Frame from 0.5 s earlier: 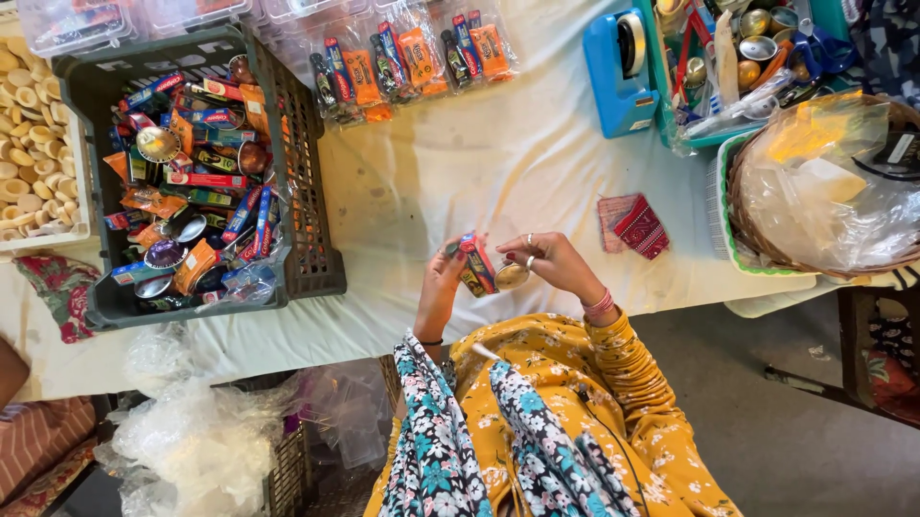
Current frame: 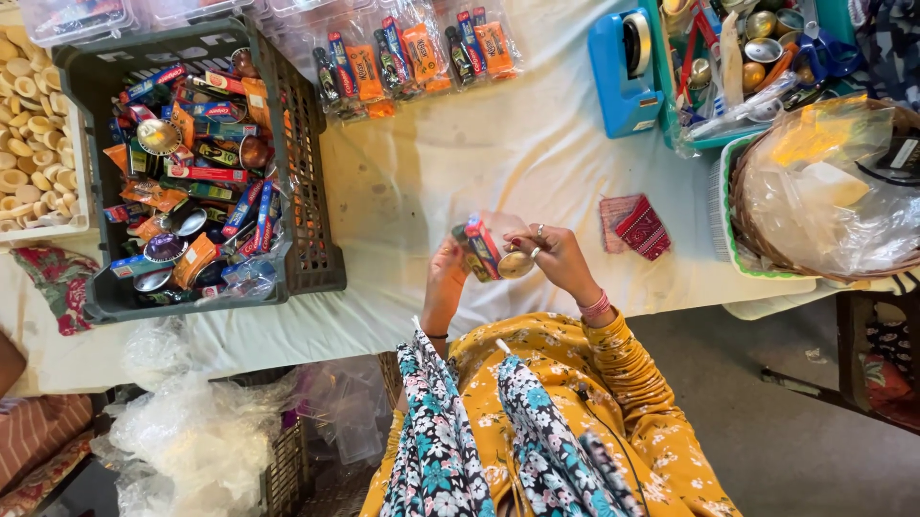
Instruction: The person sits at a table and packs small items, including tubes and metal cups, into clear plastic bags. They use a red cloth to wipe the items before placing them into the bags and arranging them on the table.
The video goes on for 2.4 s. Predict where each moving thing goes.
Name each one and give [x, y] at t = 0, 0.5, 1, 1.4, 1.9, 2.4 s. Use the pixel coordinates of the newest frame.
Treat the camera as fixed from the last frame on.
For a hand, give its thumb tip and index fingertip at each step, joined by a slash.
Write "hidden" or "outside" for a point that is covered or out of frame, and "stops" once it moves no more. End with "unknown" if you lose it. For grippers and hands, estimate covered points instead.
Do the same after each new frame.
clear plastic bag with tubes and a metal cup: [492, 250] [495, 241] [501, 236] [503, 230] [509, 220] [501, 73]
left hand: [456, 245]/[468, 231] [471, 256]/[476, 237] [481, 254]/[481, 231] [475, 246]/[474, 236] [479, 235]/[476, 228] [473, 88]/[468, 70]
right hand: [518, 243]/[508, 239] [528, 246]/[524, 237] [539, 235]/[536, 228] [537, 239]/[536, 233] [545, 227]/[541, 223] [549, 95]/[534, 86]

